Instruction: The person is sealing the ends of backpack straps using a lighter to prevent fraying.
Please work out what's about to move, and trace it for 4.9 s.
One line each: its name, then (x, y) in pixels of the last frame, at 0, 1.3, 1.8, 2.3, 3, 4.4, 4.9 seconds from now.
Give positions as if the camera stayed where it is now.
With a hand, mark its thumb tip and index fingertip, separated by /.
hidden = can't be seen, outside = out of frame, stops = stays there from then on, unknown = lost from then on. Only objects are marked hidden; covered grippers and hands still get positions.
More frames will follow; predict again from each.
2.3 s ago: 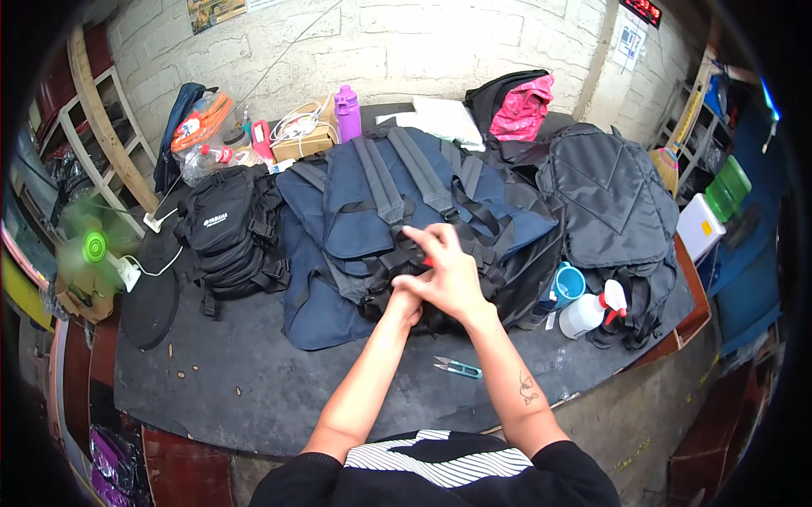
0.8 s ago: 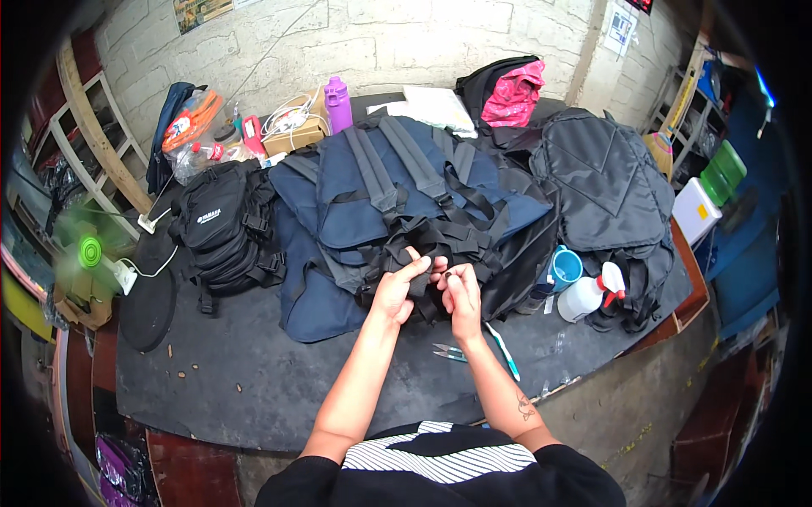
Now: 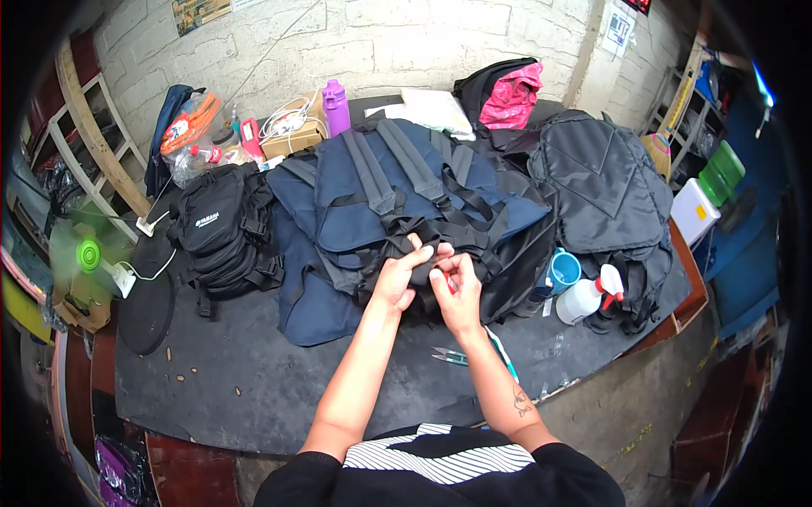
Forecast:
red lighter: (449, 281) (446, 275) (447, 279) (451, 274) (445, 281) (456, 261) (470, 265)
black backpack webbing straps: (424, 270) (423, 263) (424, 266) (427, 262) (423, 269) (435, 257) (441, 258)
left hand: (430, 249)/(422, 253) (429, 244)/(420, 246) (429, 247)/(422, 251) (432, 241)/(444, 241) (428, 249)/(419, 256) (435, 249)/(433, 262) (438, 250)/(439, 262)
right hand: (434, 273)/(446, 270) (435, 268)/(448, 262) (435, 272)/(448, 266) (440, 265)/(447, 262) (434, 274)/(445, 268) (448, 259)/(451, 256) (457, 259)/(461, 255)

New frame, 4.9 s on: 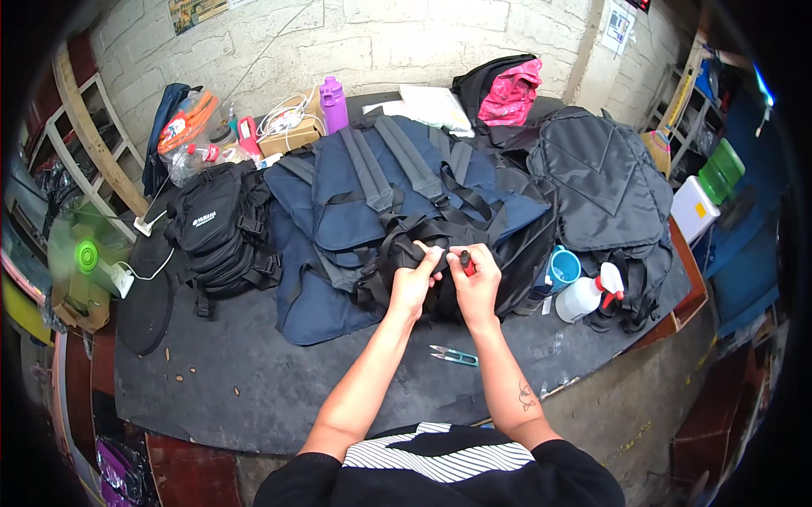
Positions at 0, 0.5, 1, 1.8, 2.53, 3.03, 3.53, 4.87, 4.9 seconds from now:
red lighter: (467, 264) (439, 313) (416, 364) (453, 259) (467, 255) (481, 247) (469, 251) (461, 270) (461, 270)
left hand: (435, 249)/(436, 260) (421, 239)/(421, 251) (425, 242)/(424, 250) (430, 239)/(438, 241) (434, 244)/(437, 249) (432, 244)/(440, 251) (444, 260)/(445, 261) (445, 263)/(441, 248) (445, 262)/(440, 248)
right hand: (454, 257)/(458, 253) (427, 315)/(436, 311) (411, 371)/(414, 356) (443, 251)/(458, 249) (452, 235)/(466, 244) (465, 247)/(473, 237) (455, 255)/(465, 238) (454, 264)/(467, 261) (454, 263)/(467, 261)

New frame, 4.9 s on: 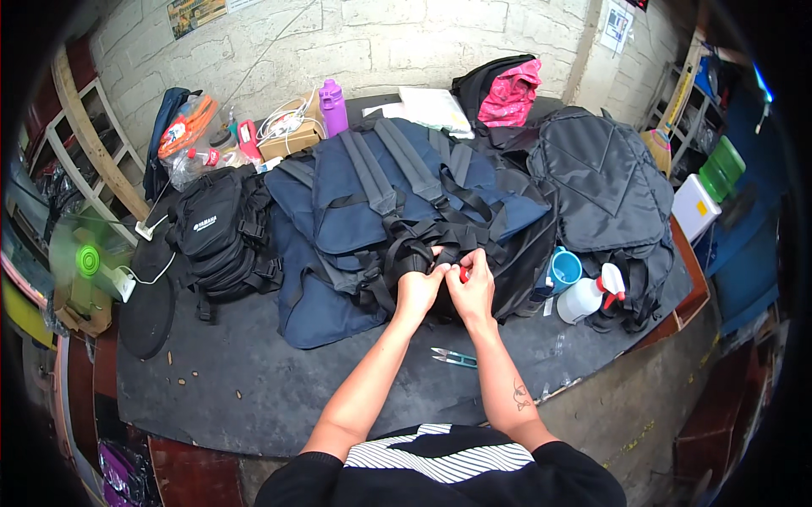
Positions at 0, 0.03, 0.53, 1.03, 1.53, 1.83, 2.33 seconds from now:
black backpack webbing straps: (448, 256) (448, 256) (422, 276) (426, 283) (428, 261) stops
left hand: (446, 265)/(442, 250) (446, 265)/(442, 251) (418, 250)/(433, 261) (425, 263)/(434, 273) (424, 246)/(431, 250) stops
right hand: (456, 266)/(469, 264) (456, 266)/(469, 264) (456, 266)/(468, 255) (444, 260)/(444, 268) (439, 267)/(452, 262) stops

